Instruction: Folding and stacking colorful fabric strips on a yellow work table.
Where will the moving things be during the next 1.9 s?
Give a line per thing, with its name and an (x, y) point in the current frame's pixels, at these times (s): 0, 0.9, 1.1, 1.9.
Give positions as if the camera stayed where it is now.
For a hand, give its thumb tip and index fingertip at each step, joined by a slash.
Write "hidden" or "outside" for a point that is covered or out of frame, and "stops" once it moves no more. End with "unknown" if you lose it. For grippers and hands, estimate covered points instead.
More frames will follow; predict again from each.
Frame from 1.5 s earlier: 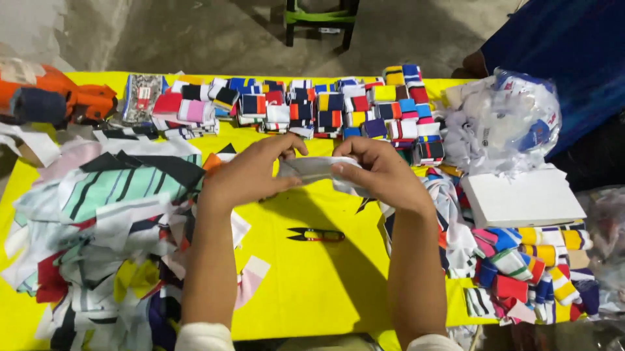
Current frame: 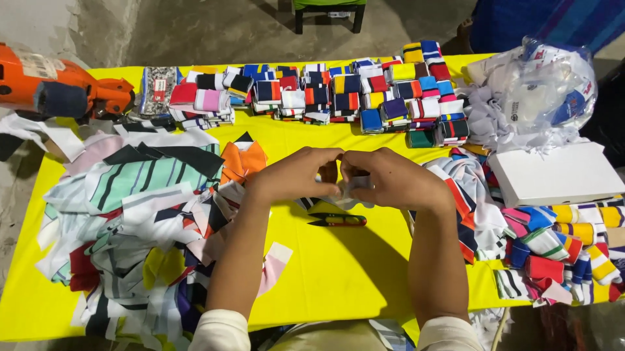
white fabric strip with dark striped edge: (344, 187) (331, 168) (331, 171) (324, 173)
left hand: (337, 191)/(354, 155) (333, 159)/(343, 145) (336, 164)/(348, 150) (329, 160)/(329, 158)
right hand: (355, 195)/(335, 174) (353, 172)/(353, 145) (346, 163)/(344, 144) (341, 170)/(342, 163)

